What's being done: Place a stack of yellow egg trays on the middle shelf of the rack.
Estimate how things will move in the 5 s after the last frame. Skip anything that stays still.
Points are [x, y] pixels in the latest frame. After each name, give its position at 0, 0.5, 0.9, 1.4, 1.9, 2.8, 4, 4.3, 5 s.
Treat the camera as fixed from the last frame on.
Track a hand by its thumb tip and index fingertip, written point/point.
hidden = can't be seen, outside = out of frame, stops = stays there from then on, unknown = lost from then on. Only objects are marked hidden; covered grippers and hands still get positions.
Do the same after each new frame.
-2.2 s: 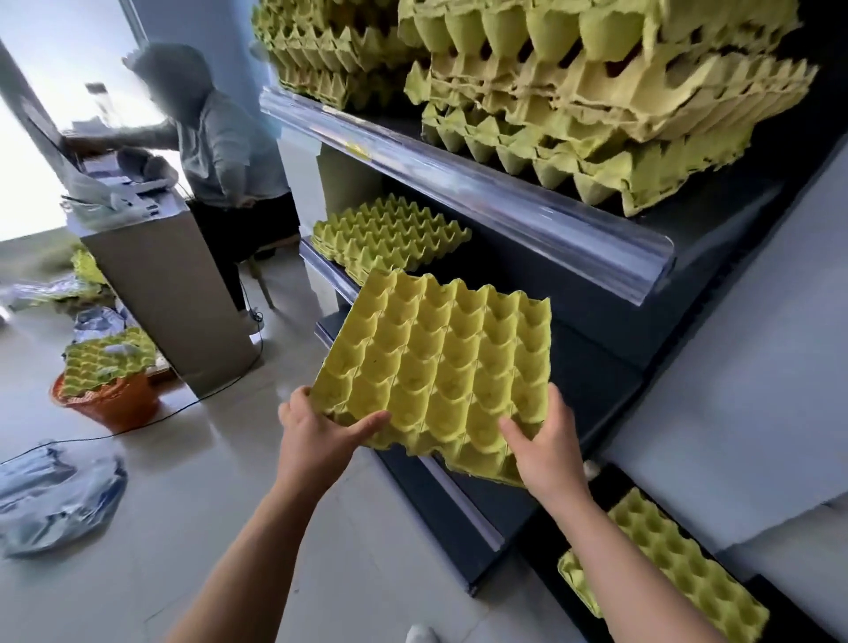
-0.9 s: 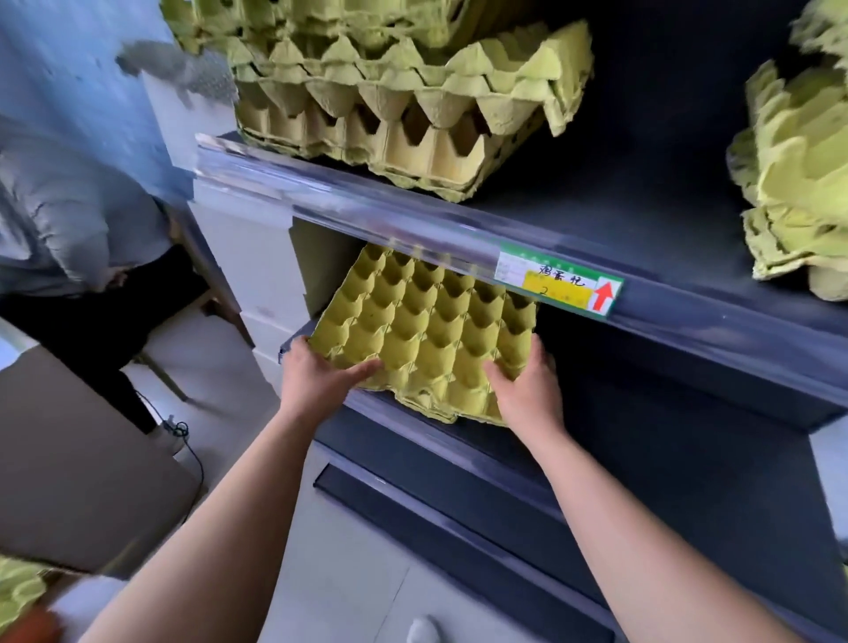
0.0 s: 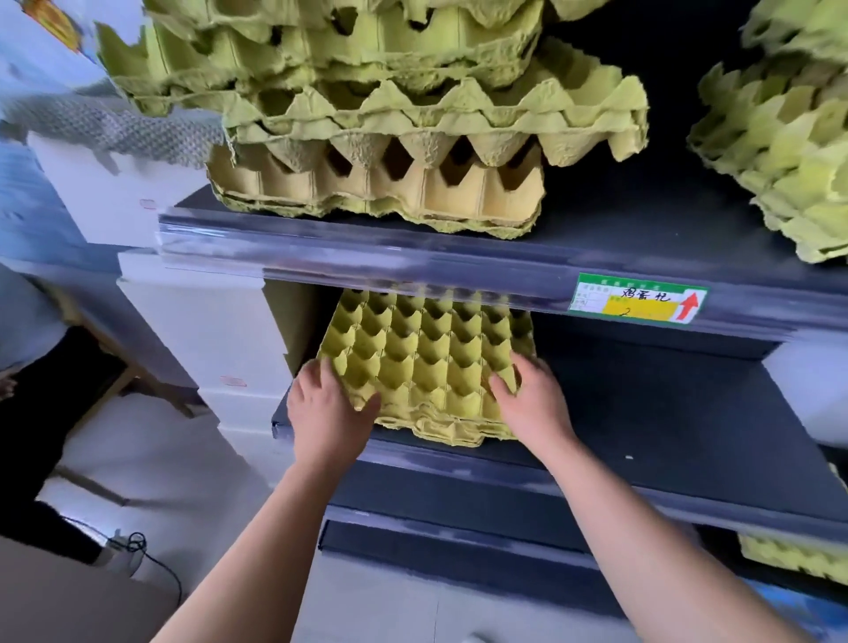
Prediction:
yellow egg tray: [427, 355] [441, 339] stops
left hand: [380, 392]/[327, 358] [552, 474]/[543, 439] outside outside outside outside outside outside outside
right hand: [493, 372]/[511, 349] [655, 527]/[666, 505] outside outside outside outside outside outside outside

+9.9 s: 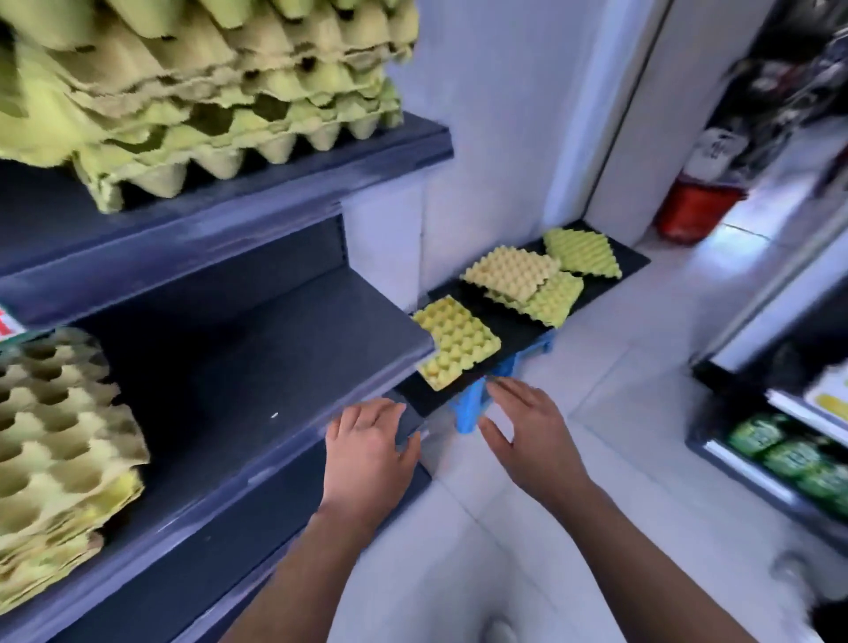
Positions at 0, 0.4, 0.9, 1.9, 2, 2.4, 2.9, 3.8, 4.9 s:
yellow egg tray: [583, 252] [583, 252] [583, 252] [583, 252] [583, 252] [583, 252] [585, 250] [588, 186] [554, 249]
left hand: [413, 436]/[398, 421] [563, 360]/[550, 344] [602, 265]/[591, 258] [612, 217]/[600, 216] [605, 220]/[592, 219] [586, 247]/[567, 244] [577, 261]/[552, 252] [592, 199]/[562, 203] [595, 283]/[575, 327]
right hand: [483, 419]/[487, 400] [627, 347]/[628, 326] [657, 255]/[661, 243] [657, 210]/[655, 209] [650, 214]/[649, 213] [623, 241]/[623, 238] [608, 261]/[613, 251] [620, 195]/[616, 180] [573, 239]/[556, 232]

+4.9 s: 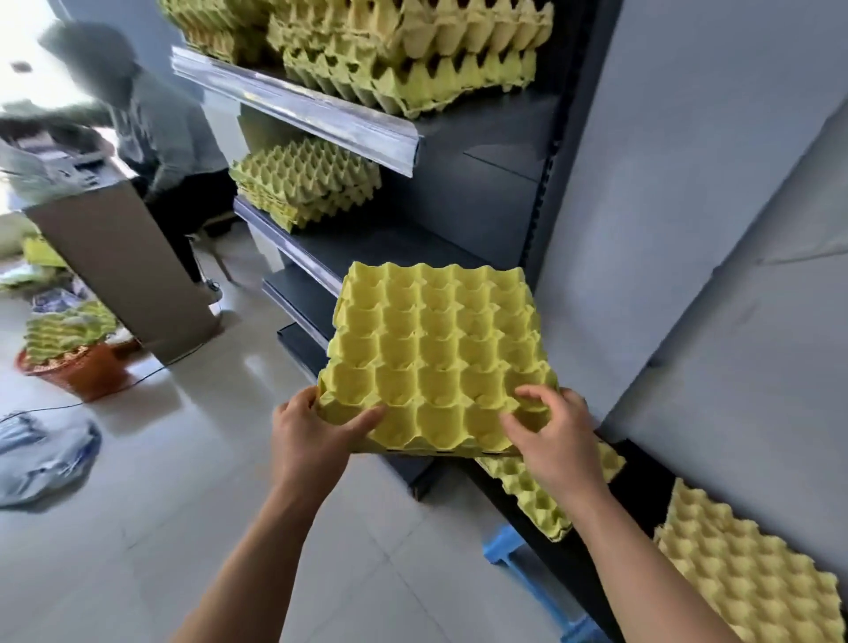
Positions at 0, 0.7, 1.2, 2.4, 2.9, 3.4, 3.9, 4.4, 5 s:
yellow egg tray: [435, 355] [288, 248] [260, 203] [317, 181] [323, 186] [311, 171] stops
left hand: [382, 406]/[337, 394] [220, 263]/[196, 269] [158, 192]/[155, 197] [216, 149]/[226, 144] [219, 146]/[226, 137] [239, 218]/[253, 216] [312, 339]/[333, 332] [478, 424]/[500, 419] [673, 530]/[679, 512]
right hand: [500, 411]/[512, 389] [311, 254]/[320, 242] [244, 203]/[253, 198] [243, 162]/[275, 158] [242, 162]/[265, 162] [249, 225]/[271, 230] [310, 380]/[338, 386] [493, 498]/[529, 510] [763, 631]/outside

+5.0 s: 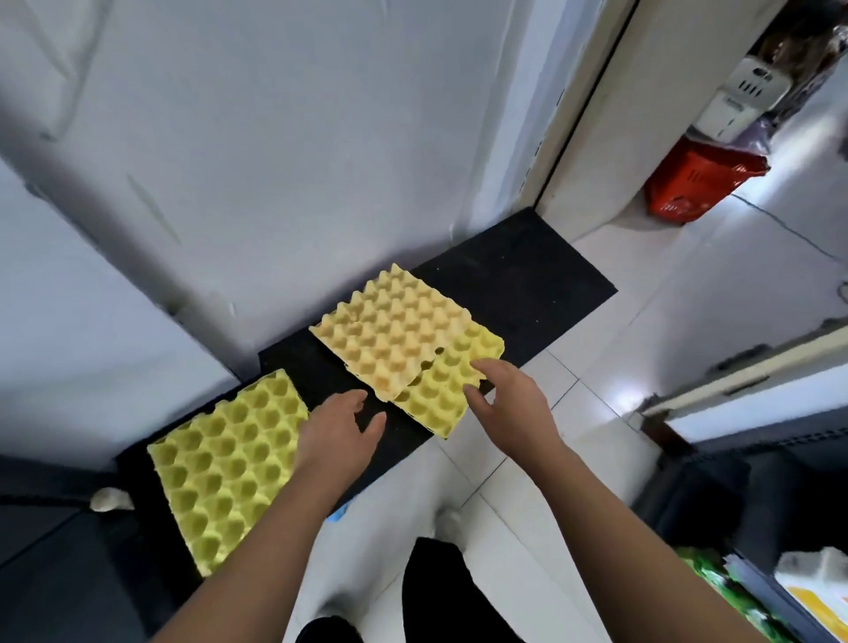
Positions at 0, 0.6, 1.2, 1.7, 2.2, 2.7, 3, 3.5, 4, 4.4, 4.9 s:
beige-yellow egg tray: [391, 330] [391, 330] [387, 325] [386, 309] [287, 364] outside outside outside outside outside outside
left hand: [381, 407]/[363, 387] [397, 360]/[369, 356] [403, 361]/[360, 374] [419, 345]/[346, 370] [365, 421]/[242, 490] unknown
right hand: [466, 385]/[471, 361] [451, 316]/[452, 300] [435, 329]/[437, 303] [442, 309]/[438, 280] [391, 349]/[364, 293] outside outside outside outside outside outside

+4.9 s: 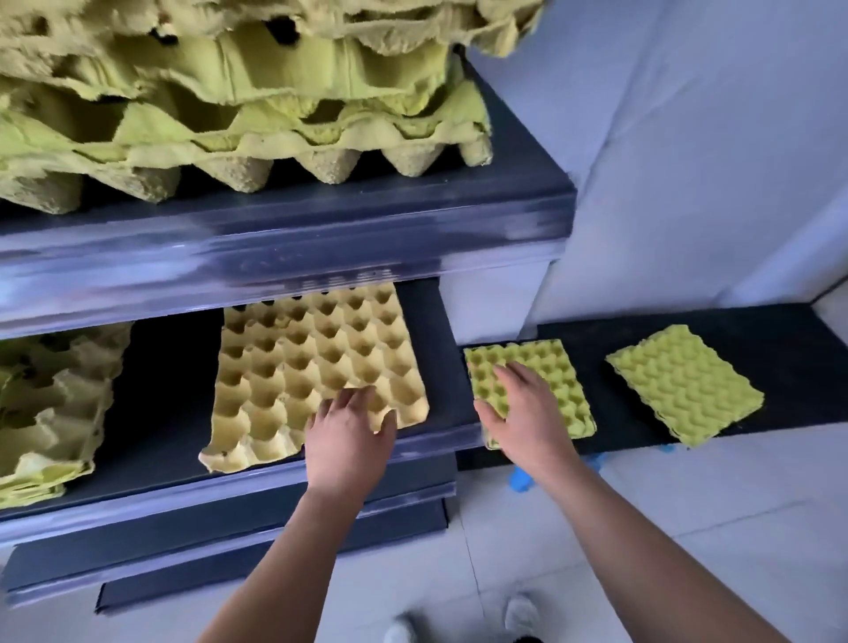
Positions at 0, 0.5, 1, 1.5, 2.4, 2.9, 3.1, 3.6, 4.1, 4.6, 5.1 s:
yellow egg tray: [685, 383] [685, 383] [685, 383] [685, 383] [708, 362] [737, 315] [749, 313] [699, 343] [493, 377] [366, 362] [337, 350]
left hand: [390, 406]/[371, 382] [642, 411]/[620, 390] [724, 378]/[704, 365] [682, 361]/[662, 345] [652, 379]/[625, 360] [680, 347]/[626, 329] [689, 357]/[623, 340] [637, 416]/[566, 406] [445, 462]/[367, 465] [336, 443]/[277, 429] [318, 416]/[263, 406]
right hand: [478, 402]/[496, 372] [727, 420]/[742, 396] [807, 411]/[818, 398] [749, 398]/[765, 395] [707, 405]/[733, 403] [741, 373]/[755, 356] [756, 371]/[765, 345] [726, 396]/[721, 345] [545, 415]/[547, 358] [427, 394]/[433, 336] [394, 376]/[403, 326]

